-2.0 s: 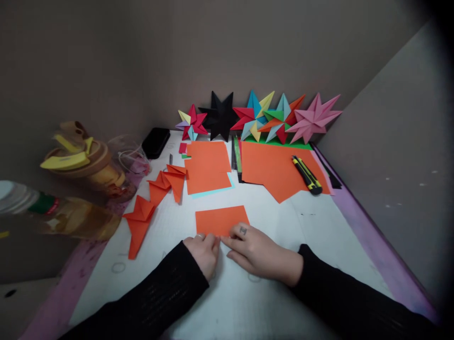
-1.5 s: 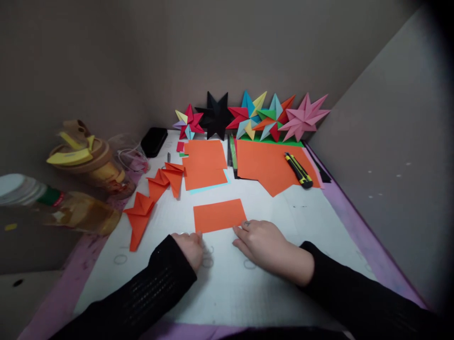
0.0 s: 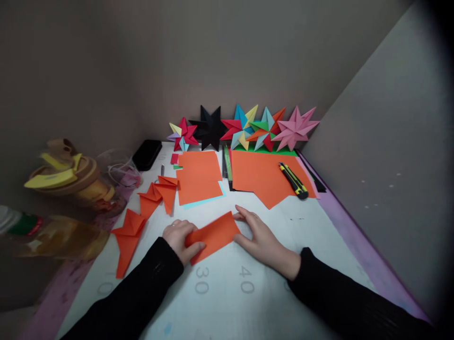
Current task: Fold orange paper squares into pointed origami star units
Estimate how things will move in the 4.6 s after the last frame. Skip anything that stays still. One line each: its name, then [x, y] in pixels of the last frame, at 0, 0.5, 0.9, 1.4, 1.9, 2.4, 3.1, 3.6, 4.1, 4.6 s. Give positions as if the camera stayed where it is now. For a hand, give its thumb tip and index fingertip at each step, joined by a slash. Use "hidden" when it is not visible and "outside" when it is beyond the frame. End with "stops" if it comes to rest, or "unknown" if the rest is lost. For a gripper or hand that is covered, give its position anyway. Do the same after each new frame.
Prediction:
orange paper square: [212, 237] [219, 230] [227, 235] [227, 240] [231, 232] [240, 282] [241, 267] [233, 275] [210, 267] [209, 273]
left hand: [203, 243]/[197, 235] [195, 235]/[198, 236] [193, 243]/[206, 242] [217, 263]/[211, 247] [229, 259]/[217, 253] [231, 270]/[227, 261] [235, 281]/[226, 270] [233, 278]/[222, 242] [201, 252]/[188, 227] [202, 257]/[191, 234]
right hand: [238, 234]/[236, 207] [243, 227]/[241, 230] [251, 215]/[239, 218] [243, 224]/[240, 217] [264, 239]/[253, 229] [235, 277]/[234, 252] [250, 254]/[252, 248] [229, 284]/[228, 266] [232, 307]/[226, 291] [226, 302]/[228, 297]

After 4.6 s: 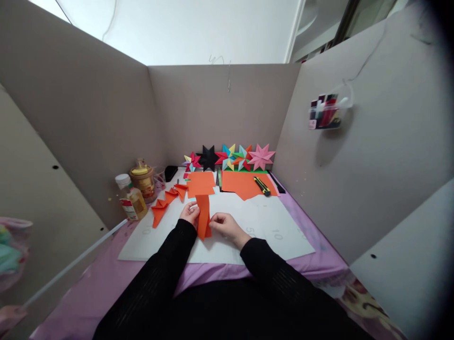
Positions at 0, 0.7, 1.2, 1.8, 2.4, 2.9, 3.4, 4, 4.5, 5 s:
orange paper square: [204, 216] [213, 208] [209, 210] [209, 214] stops
left hand: [200, 207]/[195, 204] [212, 216]/[205, 202] [195, 216]/[197, 207] [201, 233]/[209, 229] [206, 234]/[214, 231] [206, 229]/[212, 231] [206, 228]/[213, 226] [205, 231]/[211, 235] stops
right hand: [210, 223]/[212, 225] [217, 214]/[220, 218] [224, 216]/[215, 211] [226, 221]/[217, 225] [224, 217]/[222, 219] [215, 212]/[216, 215] [231, 213]/[222, 210] [219, 211]/[219, 214] [224, 220]/[224, 222] [218, 213]/[218, 216]

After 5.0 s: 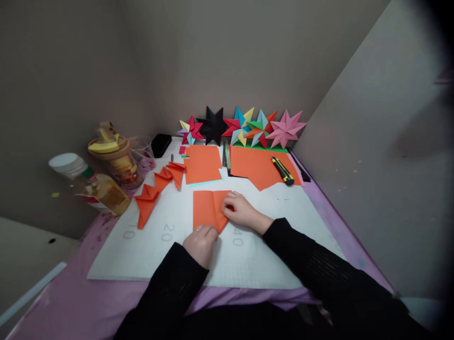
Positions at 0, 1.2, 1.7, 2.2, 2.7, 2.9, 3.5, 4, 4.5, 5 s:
left hand: [209, 235]/[217, 237] [217, 232]/[222, 226] [205, 232]/[216, 225] [216, 234]/[222, 232] [213, 237]/[219, 239] stops
right hand: [226, 209]/[226, 213] [222, 206]/[222, 210] [223, 207]/[223, 210] [223, 207]/[223, 210] [223, 206]/[223, 210] [223, 206]/[223, 210] [223, 206]/[222, 209] [226, 211]/[221, 211] [232, 227]/[226, 228] [234, 215]/[227, 211]

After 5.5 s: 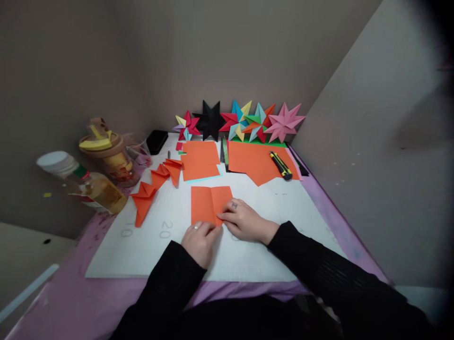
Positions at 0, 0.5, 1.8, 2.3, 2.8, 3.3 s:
left hand: [209, 233]/[219, 227] [209, 234]/[220, 232] [219, 234]/[218, 218] [219, 232]/[218, 218] [219, 234]/[219, 220] [218, 244]/[218, 234]
right hand: [226, 221]/[218, 219] [221, 203]/[222, 205] [226, 207]/[221, 205] [239, 213]/[232, 209] [234, 222]/[220, 217] [234, 233]/[216, 230]

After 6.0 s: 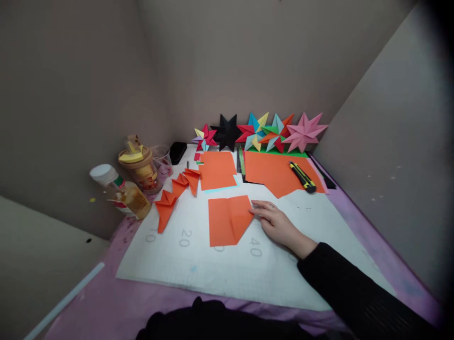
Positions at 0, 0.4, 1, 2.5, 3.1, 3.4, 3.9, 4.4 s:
orange paper square: [230, 220] [230, 220] [232, 217] [230, 205] stops
right hand: [264, 219]/[249, 211] [262, 222]/[248, 218] [254, 236]/[237, 231] [253, 230]/[240, 231] [252, 231]/[237, 228] [252, 231]/[238, 229] [250, 231]/[233, 224] [253, 232]/[236, 220]

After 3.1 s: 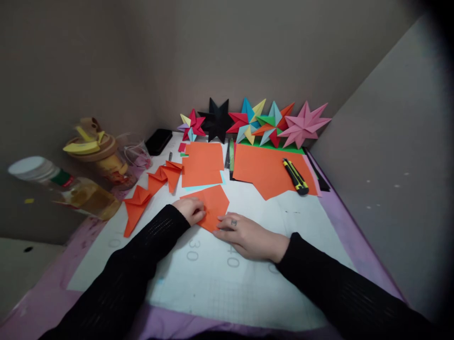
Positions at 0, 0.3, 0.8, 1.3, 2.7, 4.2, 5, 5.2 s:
left hand: [204, 213]/[200, 216] [203, 212]/[200, 216] [203, 212]/[199, 216] [203, 212]/[200, 215] [203, 212]/[200, 215] [184, 240]/[183, 213] [203, 229]/[206, 223] [196, 215]/[194, 211]
right hand: [230, 239]/[214, 235] [230, 240]/[215, 237] [228, 240]/[210, 232] [231, 241]/[213, 227] [233, 248]/[218, 249] [222, 247]/[216, 244] [221, 244]/[211, 230] [220, 245]/[211, 231]

